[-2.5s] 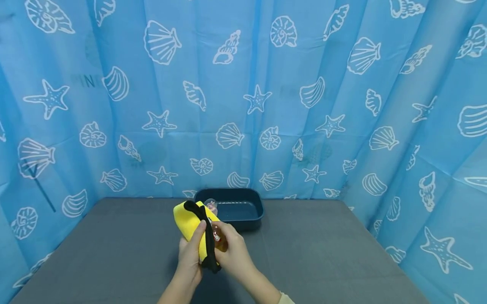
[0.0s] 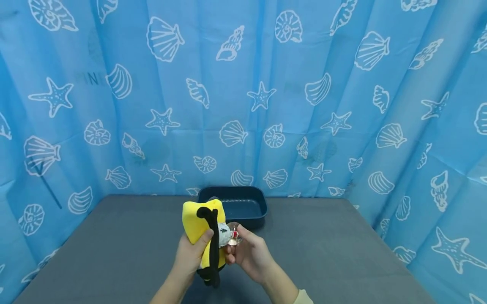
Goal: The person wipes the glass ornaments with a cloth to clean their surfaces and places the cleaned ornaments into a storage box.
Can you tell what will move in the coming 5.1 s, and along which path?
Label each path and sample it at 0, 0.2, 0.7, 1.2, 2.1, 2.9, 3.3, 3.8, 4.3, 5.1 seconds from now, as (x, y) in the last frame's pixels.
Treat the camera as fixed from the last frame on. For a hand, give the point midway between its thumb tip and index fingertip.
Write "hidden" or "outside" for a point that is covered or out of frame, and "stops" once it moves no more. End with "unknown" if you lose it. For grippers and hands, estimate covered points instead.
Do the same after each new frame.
yellow cloth with black trim: (204, 236) (203, 236) (202, 230) (207, 237) (207, 235) (212, 240) (211, 241) (200, 238) (211, 242) (210, 246)
snow globe with white base: (228, 235) (227, 235) (231, 234) (233, 234) (235, 233) (235, 230) (239, 225) (243, 223) (240, 224) (240, 220)
left hand: (215, 225) (212, 223) (210, 220) (213, 226) (214, 225) (217, 225) (209, 224) (198, 218) (208, 222) (214, 230)
right hand: (236, 226) (238, 227) (239, 228) (242, 230) (242, 227) (241, 222) (247, 218) (253, 214) (245, 218) (248, 212)

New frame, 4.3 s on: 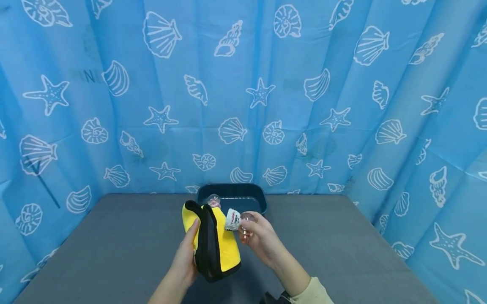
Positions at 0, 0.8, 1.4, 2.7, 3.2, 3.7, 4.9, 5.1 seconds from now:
yellow cloth with black trim: (211, 240) (210, 244) (182, 241) (171, 241) (171, 238) (169, 237) (165, 233) (166, 233)
snow globe with white base: (240, 222) (240, 218) (241, 200) (234, 202) stops
left hand: (207, 220) (214, 228) (185, 225) (173, 225) (172, 222) (170, 220) (164, 215) (165, 216)
right hand: (245, 216) (248, 210) (248, 191) (238, 199) (243, 197) (256, 191) (243, 216) (238, 220)

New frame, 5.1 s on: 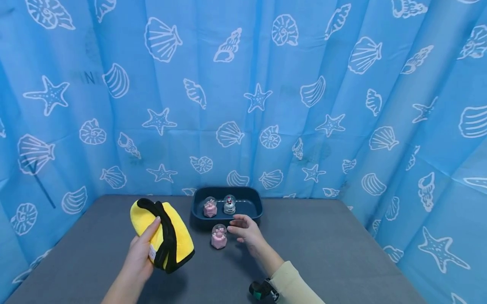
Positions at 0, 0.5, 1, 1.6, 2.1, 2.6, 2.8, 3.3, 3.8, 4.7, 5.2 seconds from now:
yellow cloth with black trim: (163, 234) (164, 235) (166, 235) (168, 235) (171, 236) (176, 234) (177, 234) (184, 229) (198, 230) (186, 235) (202, 240)
snow globe with pink base: (219, 236) (219, 236) (218, 236) (218, 236) (221, 235) (224, 231) (225, 225) (218, 222) (215, 225) (207, 232) (221, 221)
left hand: (162, 216) (163, 217) (165, 218) (168, 218) (171, 219) (171, 215) (169, 215) (176, 211) (208, 222) (191, 217) (211, 224)
right hand: (234, 222) (228, 227) (223, 233) (223, 240) (225, 238) (227, 231) (226, 225) (219, 222) (211, 227) (205, 230) (216, 221)

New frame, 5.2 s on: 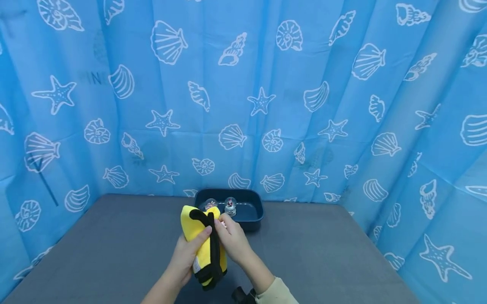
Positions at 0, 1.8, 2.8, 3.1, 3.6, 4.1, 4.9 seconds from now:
yellow cloth with black trim: (204, 243) hidden (202, 251) (200, 252) (197, 251) (199, 249) (195, 239)
snow globe with pink base: (223, 225) (213, 233) (214, 240) (212, 240) (212, 240) (220, 238) (220, 222)
right hand: (218, 224) (215, 229) (215, 237) (212, 238) (216, 232) (225, 230) (224, 217)

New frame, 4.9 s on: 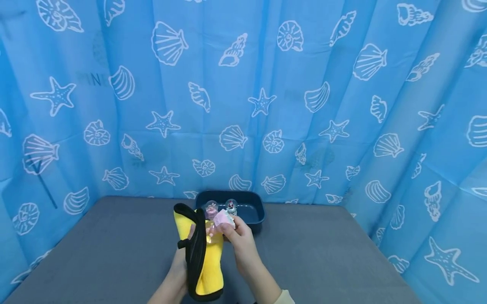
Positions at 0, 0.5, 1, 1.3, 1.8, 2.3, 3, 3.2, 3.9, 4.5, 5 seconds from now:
yellow cloth with black trim: (195, 242) (193, 235) (204, 241) (211, 245) (185, 234) (189, 234) (204, 236) (193, 234) (190, 232) (206, 240) (191, 238)
snow globe with pink base: (220, 225) (230, 232) (225, 233) (222, 237) (217, 244) (220, 237) (216, 239) (215, 240) (220, 232) (216, 238) (212, 243)
right hand: (225, 220) (234, 214) (224, 221) (218, 227) (220, 226) (225, 220) (219, 224) (219, 227) (223, 220) (218, 227) (216, 229)

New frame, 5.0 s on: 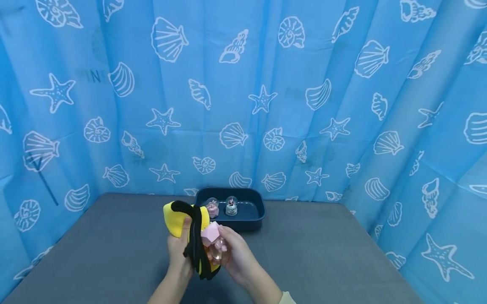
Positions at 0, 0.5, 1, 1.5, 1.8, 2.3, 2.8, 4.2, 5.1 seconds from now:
yellow cloth with black trim: (193, 236) (191, 231) (202, 234) (198, 236) (195, 236) (187, 230) (207, 237) (200, 230) (201, 234)
snow globe with pink base: (214, 241) (218, 228) (216, 228) (214, 228) (214, 230) (212, 231) hidden (220, 221) (221, 232)
left hand: (192, 216) (190, 216) (209, 218) (199, 217) (195, 217) (186, 212) (214, 221) (201, 213) (202, 213)
right hand: (217, 227) (223, 223) (218, 226) (215, 228) (217, 230) (221, 224) (224, 227) (230, 217) (228, 227)

